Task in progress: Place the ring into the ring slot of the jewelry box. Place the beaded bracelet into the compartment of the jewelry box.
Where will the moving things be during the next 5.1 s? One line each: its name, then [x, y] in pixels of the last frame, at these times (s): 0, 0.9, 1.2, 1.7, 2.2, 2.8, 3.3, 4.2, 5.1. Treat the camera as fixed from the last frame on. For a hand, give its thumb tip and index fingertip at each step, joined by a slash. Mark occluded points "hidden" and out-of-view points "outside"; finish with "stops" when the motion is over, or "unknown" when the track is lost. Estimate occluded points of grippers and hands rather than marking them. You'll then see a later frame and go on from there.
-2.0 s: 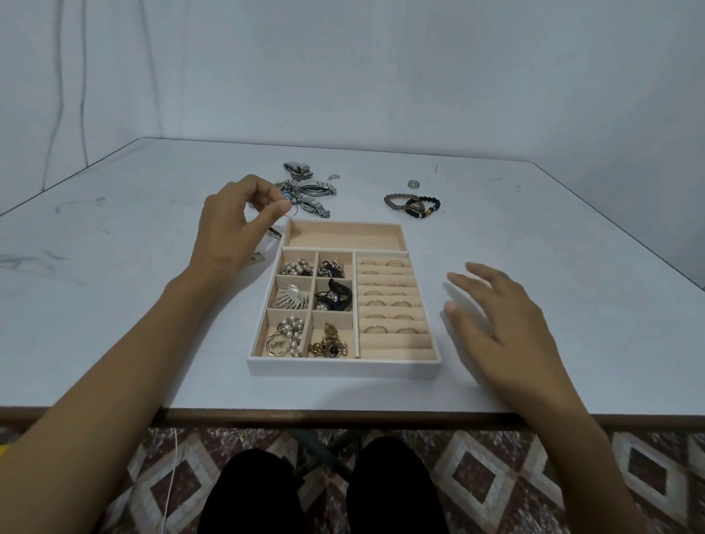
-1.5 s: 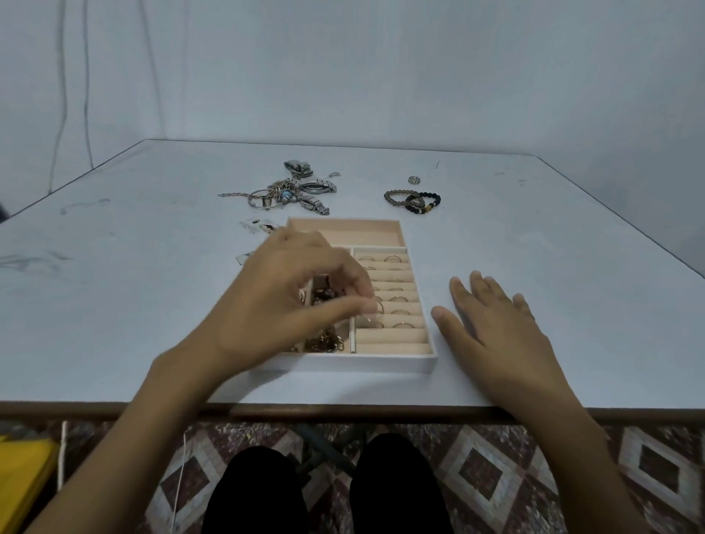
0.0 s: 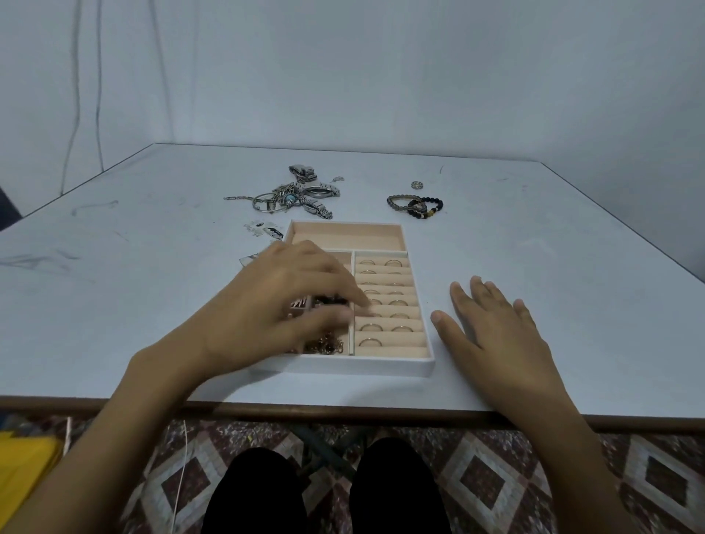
black beaded bracelet with gold charm: [426, 207] [426, 207] [426, 207] [426, 207] [390, 191] [332, 165] [270, 249] [276, 324] [276, 333]
brown beaded bracelet: [405, 203] [405, 203] [395, 195] [463, 162] [463, 162] [427, 155] [334, 125] [310, 180] [301, 191]
left hand: [356, 308]/[370, 301] [257, 255]/[270, 251] [258, 255]/[271, 251] [416, 190]/[403, 189] [407, 195]/[402, 189] [332, 156]/[329, 168] [270, 245]/[274, 249] [278, 305]/[289, 298] [296, 317]/[301, 307]
right hand: [438, 306]/[452, 270] [403, 211]/[420, 195] [407, 198]/[411, 202] [467, 174]/[458, 180] [466, 174]/[459, 180] [431, 154]/[427, 163] [351, 139]/[350, 136] [322, 194]/[323, 185] [319, 208]/[317, 192]

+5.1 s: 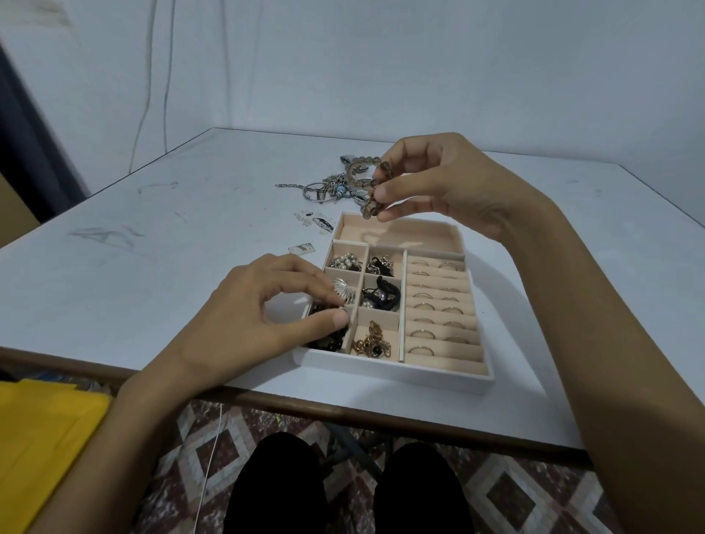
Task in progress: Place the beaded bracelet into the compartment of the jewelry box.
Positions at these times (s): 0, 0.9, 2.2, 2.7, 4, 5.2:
brown beaded bracelet: [369, 185] [362, 232] [380, 331] [375, 335] [373, 345] [375, 342]
left hand: [348, 316]/[351, 305] [302, 295]/[322, 254] [300, 294]/[321, 254] [303, 292]/[321, 254] [297, 299]/[323, 253] [306, 229]/[323, 226]
right hand: [377, 202]/[377, 185] [382, 240]/[344, 208] [379, 330]/[359, 322] [360, 316]/[354, 317] [353, 332]/[350, 337] [424, 196]/[416, 195]

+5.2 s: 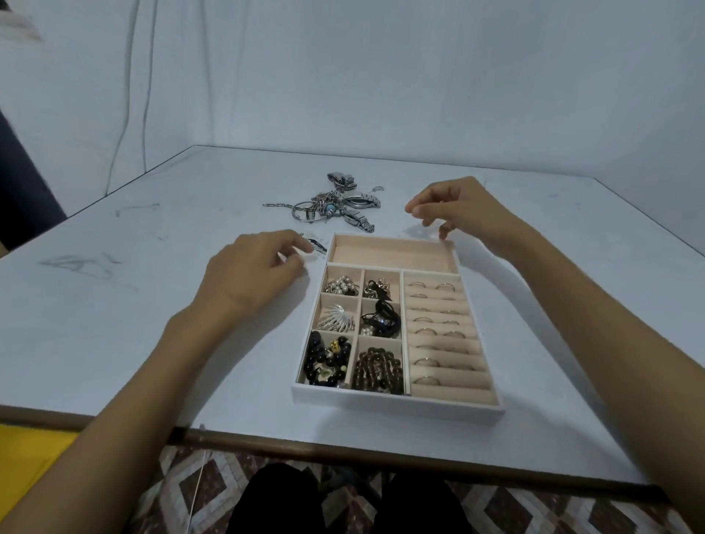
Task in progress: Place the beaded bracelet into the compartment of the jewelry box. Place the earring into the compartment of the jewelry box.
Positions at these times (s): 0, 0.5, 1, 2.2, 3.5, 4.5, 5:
small silver earring: [378, 188] [378, 188] hidden [362, 167] [348, 301] [345, 314] [345, 314]
wide silver ring: hidden hidden [446, 202] [440, 202] hidden [384, 244] [386, 282]
left hand: [300, 253]/[316, 247] [360, 178]/[365, 178] [373, 186]/[370, 191] [356, 165]/[362, 158] [354, 303]/[358, 290] [311, 243]/[310, 226] [315, 253]/[307, 227]
right hand: [417, 215]/[409, 214] [445, 204]/[450, 204] [462, 209]/[449, 201] [453, 209]/[439, 201] [383, 226]/[381, 216] [382, 254]/[372, 227] [385, 291]/[361, 274]

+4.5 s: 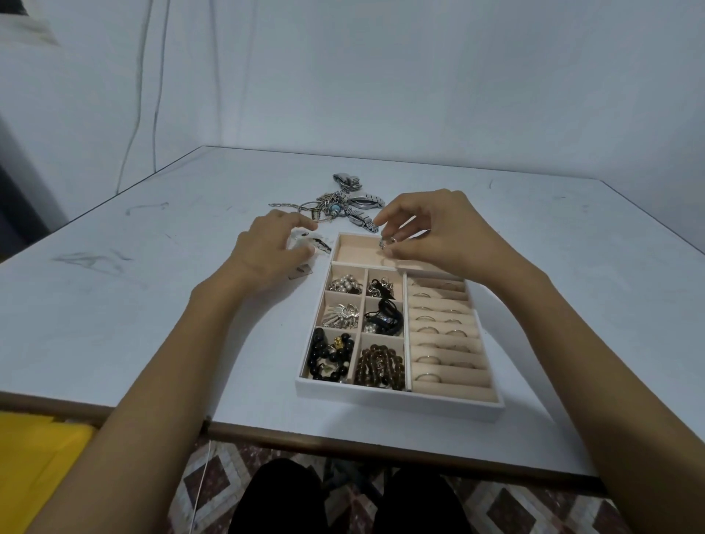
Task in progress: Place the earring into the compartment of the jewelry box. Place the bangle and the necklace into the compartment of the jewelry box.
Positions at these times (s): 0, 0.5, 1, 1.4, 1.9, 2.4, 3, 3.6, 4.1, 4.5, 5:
wide silver ring: [388, 244] [389, 281] [388, 287] [392, 291] stops
silver bangle with blue charm: [328, 208] [328, 208] [328, 208] [328, 208] [328, 208] [329, 200] [329, 164] [356, 178] [349, 195] [348, 187] [355, 183]
left hand: [316, 243]/[315, 226] [319, 252]/[312, 227] [319, 253]/[312, 228] [324, 252]/[313, 229] [323, 252]/[315, 230] [321, 251]/[315, 231] [333, 205]/[314, 193] [325, 179]/[324, 196] [319, 173]/[325, 165] [340, 209]/[333, 207] [336, 214]/[317, 223]
right hand: [385, 254]/[376, 227] [388, 290]/[365, 273] [389, 291]/[367, 281] [405, 221]/[395, 215] [360, 205]/[354, 201] [330, 207]/[325, 207] [338, 150]/[336, 154] [368, 162]/[366, 164] [355, 182]/[353, 184] [363, 175]/[361, 176] [368, 172]/[366, 173]

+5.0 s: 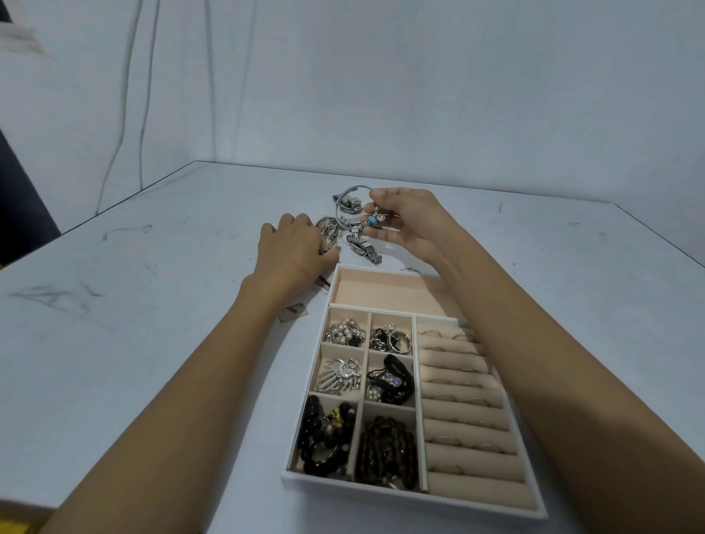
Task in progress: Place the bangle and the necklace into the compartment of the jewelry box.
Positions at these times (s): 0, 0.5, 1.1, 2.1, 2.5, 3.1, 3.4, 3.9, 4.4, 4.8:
silver bangle with blue charm: [357, 210] [373, 204] [404, 197] [427, 299] [428, 299] [430, 301] stops
silver link chain necklace: [327, 232] [308, 229] [290, 239] [292, 247] [290, 248] [289, 248] [289, 249] [292, 239] [320, 197] [404, 197]
left hand: [336, 242]/[315, 250] [304, 173]/[318, 193] [287, 139]/[292, 164] [289, 139]/[291, 163] [291, 141]/[293, 162] [294, 143]/[293, 164] [294, 142]/[293, 164] [277, 124]/[280, 150] [306, 37]/[312, 71] [417, 3]/[423, 46]
right hand: [372, 198]/[369, 199] [371, 193]/[371, 196] [403, 185]/[398, 190] [439, 316]/[408, 259] [435, 285]/[420, 277] [435, 282]/[405, 286] [452, 284]/[408, 287] [456, 265]/[449, 252] [455, 266]/[453, 246] [455, 266]/[452, 245]

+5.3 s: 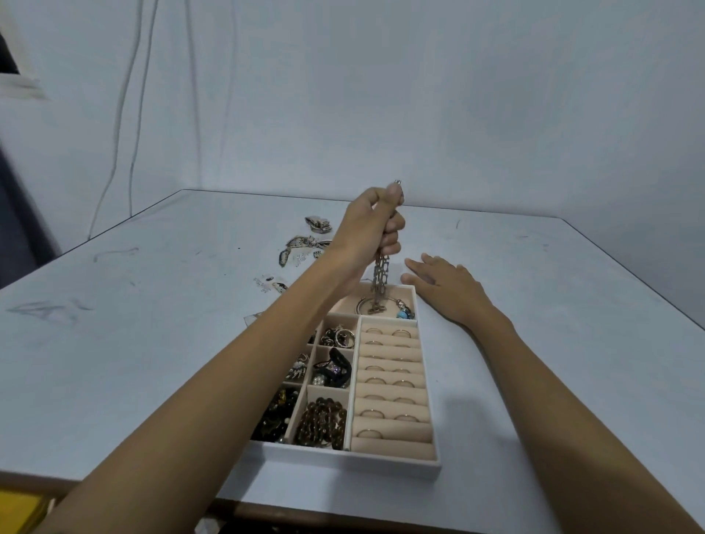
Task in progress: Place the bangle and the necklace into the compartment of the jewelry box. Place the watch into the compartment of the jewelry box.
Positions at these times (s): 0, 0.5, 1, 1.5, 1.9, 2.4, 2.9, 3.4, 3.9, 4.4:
silver link chain necklace: [380, 277] [377, 293] [373, 309] [377, 305] [388, 307] stops
silver metal-band watch: [322, 262] [322, 262] [322, 262] [322, 262] [322, 262] [322, 262] [322, 262] [318, 264] [316, 260] [283, 246]
thin fine silver chain: [366, 280] [366, 280] [366, 280] [366, 280] [366, 280] [366, 280] [366, 280] [366, 280] [364, 280] [362, 249]
left hand: [398, 184]/[397, 207] [403, 243]/[402, 257] [385, 296]/[387, 295] [365, 311]/[387, 287] [370, 307]/[402, 294] [355, 282]/[380, 270] [321, 272]/[336, 253] [322, 266]/[331, 255] [323, 260]/[325, 257] [290, 226]/[309, 241]
right hand: [405, 274]/[408, 257] [406, 274]/[408, 256] [406, 275]/[408, 257] [405, 275]/[408, 257] [405, 275]/[407, 257] [405, 274]/[407, 257] [403, 275]/[406, 258] [391, 263]/[393, 257] [374, 276]/[372, 276] [364, 215]/[366, 221]

